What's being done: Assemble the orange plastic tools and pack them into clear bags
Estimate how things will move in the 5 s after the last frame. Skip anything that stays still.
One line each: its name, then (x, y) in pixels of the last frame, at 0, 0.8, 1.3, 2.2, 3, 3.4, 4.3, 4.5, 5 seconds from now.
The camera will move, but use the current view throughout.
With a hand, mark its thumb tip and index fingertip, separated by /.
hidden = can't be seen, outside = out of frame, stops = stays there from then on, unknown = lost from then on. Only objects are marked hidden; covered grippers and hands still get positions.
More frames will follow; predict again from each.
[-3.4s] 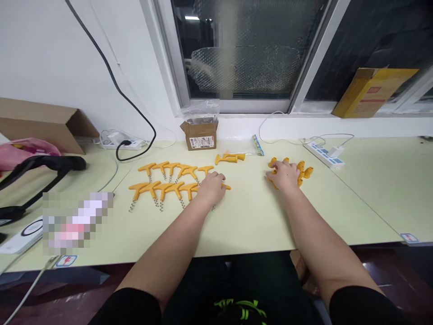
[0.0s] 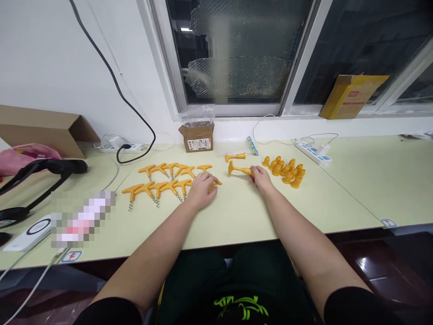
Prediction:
orange T-handle corkscrew: (234, 168) (220, 172) (215, 168) (208, 176) (195, 168) (196, 165) (214, 162) stops
orange plastic corkscrew sleeve: (248, 172) (235, 173) (243, 167) (250, 170) (249, 171) (248, 172) (245, 172) (244, 169) (259, 165)
left hand: (216, 186)/(219, 183) (225, 169)/(222, 172) (220, 166)/(215, 168) (212, 170)/(211, 169) (195, 162)/(200, 162) (194, 170)/(192, 162) (216, 165)/(215, 157) (216, 170)/(217, 168) (228, 183)/(231, 178)
right hand: (249, 165)/(248, 172) (236, 175)/(238, 173) (244, 169)/(246, 165) (248, 161)/(250, 168) (246, 162)/(249, 169) (244, 163)/(248, 169) (244, 164)/(247, 169) (242, 166)/(249, 169) (256, 167)/(259, 161)

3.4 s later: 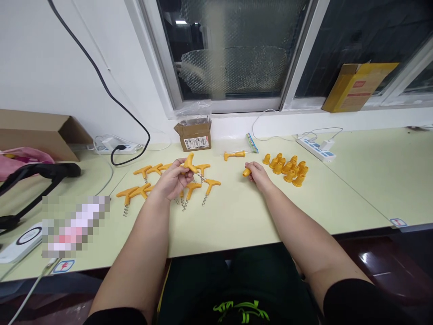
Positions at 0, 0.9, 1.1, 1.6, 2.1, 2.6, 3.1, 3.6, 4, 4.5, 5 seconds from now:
orange T-handle corkscrew: (191, 166) (212, 161) stops
orange plastic corkscrew sleeve: (247, 172) (245, 171) (243, 168) (259, 163) (272, 173) (274, 173) stops
orange T-handle corkscrew: (228, 156) (228, 156) (228, 156) (228, 156) (228, 156) (228, 156) (229, 157) (231, 171) (222, 175) stops
orange plastic corkscrew sleeve: (240, 154) (240, 154) (240, 154) (240, 154) (240, 154) (240, 154) (238, 157) (245, 173) (239, 175) (237, 178) (238, 173)
left hand: (190, 171)/(187, 162) (214, 165)/(213, 156) (214, 170)/(215, 168) (227, 183)/(229, 178) (223, 187)/(226, 185) (230, 184)/(234, 183) (226, 185)/(231, 185) (226, 178)/(223, 166) (229, 174)/(227, 175) (229, 173)/(224, 177) (221, 164)/(222, 172)
right hand: (243, 162)/(248, 168) (243, 162)/(247, 168) (241, 165)/(249, 168) (256, 166)/(259, 160) (270, 171)/(274, 171) (251, 171)/(248, 164) (239, 161)/(238, 155) (245, 166)/(247, 174) (236, 174)/(237, 175) (235, 173)/(239, 178) (234, 176)/(234, 173)

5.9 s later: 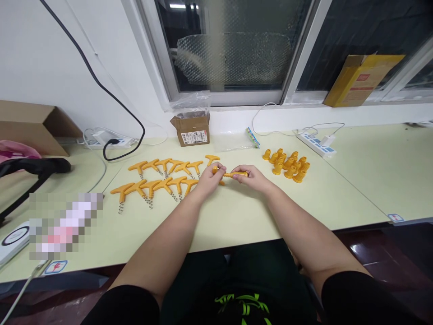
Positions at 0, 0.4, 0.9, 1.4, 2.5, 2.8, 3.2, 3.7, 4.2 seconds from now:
orange T-handle corkscrew: (219, 172) (219, 171) (218, 171) (210, 166) (215, 165) (219, 165) stops
orange plastic corkscrew sleeve: (239, 174) (239, 173) (239, 173) (252, 160) (242, 174) (248, 168) stops
left hand: (227, 168)/(223, 173) (226, 167)/(221, 171) (225, 166)/(221, 172) (213, 162)/(209, 164) (221, 164)/(208, 157) (224, 167)/(215, 157) (225, 171)/(216, 158) (224, 172)/(220, 163) (225, 173)/(222, 163)
right hand: (232, 177)/(232, 177) (232, 178)/(233, 173) (233, 175)/(232, 173) (246, 161)/(252, 158) (232, 175)/(234, 176) (237, 169)/(241, 170) (238, 170)/(242, 169) stops

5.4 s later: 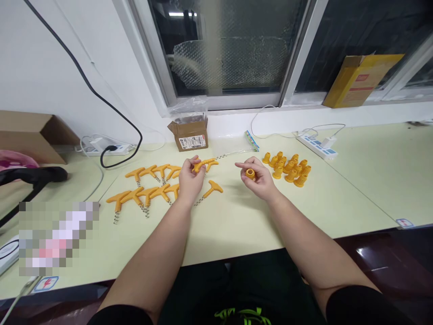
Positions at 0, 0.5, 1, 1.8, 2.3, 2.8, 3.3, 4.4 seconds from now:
orange T-handle corkscrew: (203, 164) (207, 164) (209, 165) (203, 165) (199, 163) (199, 168) (211, 178) (203, 199)
orange plastic corkscrew sleeve: (250, 173) (247, 169) (249, 172) (260, 170) (267, 166) stops
orange T-handle corkscrew: (214, 188) (214, 188) (214, 188) (214, 188) (214, 188) (214, 188) (236, 175) (224, 168)
left hand: (205, 166)/(200, 164) (211, 167)/(207, 165) (211, 167)/(208, 165) (209, 165)/(206, 167) (207, 162)/(204, 165) (203, 176)/(199, 163) (208, 184)/(210, 176) (220, 181)/(225, 173)
right hand: (242, 176)/(236, 165) (240, 172)/(237, 158) (243, 168)/(251, 168) (257, 165)/(266, 165) (267, 169)/(264, 164) (233, 184)/(226, 177) (242, 178)/(235, 176) (230, 179)/(223, 171)

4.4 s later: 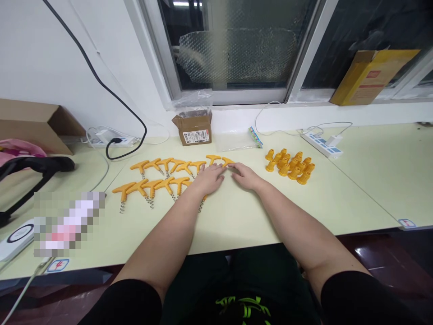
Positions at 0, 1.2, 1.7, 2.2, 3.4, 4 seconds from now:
orange T-handle corkscrew: (227, 162) (214, 159) stops
left hand: (223, 176)/(227, 168) (238, 190)/(238, 176) (235, 190)/(239, 183) (209, 227)/(217, 214) (162, 255)/(171, 230) (167, 250)/(170, 228)
right hand: (233, 175)/(226, 166) (246, 170)/(243, 165) (245, 177)/(241, 173) (279, 215)/(272, 203) (310, 226)/(306, 207) (309, 225)/(305, 206)

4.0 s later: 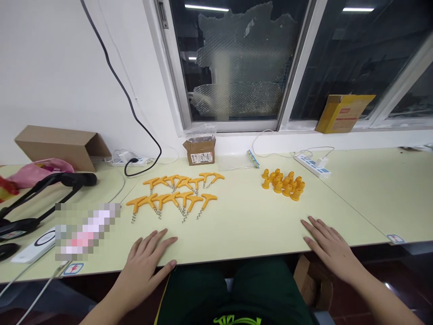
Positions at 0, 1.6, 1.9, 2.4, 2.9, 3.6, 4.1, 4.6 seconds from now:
orange T-handle corkscrew: (208, 199) (208, 199) (208, 199) (208, 199) (209, 199) (218, 183) (216, 183) (219, 185)
orange plastic corkscrew sleeve: (266, 182) (266, 182) (266, 182) (266, 182) (266, 182) (246, 176) (245, 182) (238, 185)
left hand: (171, 260)/(175, 239) (164, 228)/(158, 236) (182, 216)/(186, 214) (212, 188)/(212, 187) (211, 198)/(216, 197) (220, 176)/(216, 178) (218, 180)/(215, 180) (223, 183)/(219, 183)
right hand: (306, 241)/(302, 222) (314, 220)/(329, 229) (310, 216)/(310, 216) (284, 210)/(285, 211) (273, 184)/(274, 178) (242, 176)/(247, 171) (244, 187)/(243, 180) (237, 190)/(238, 185)

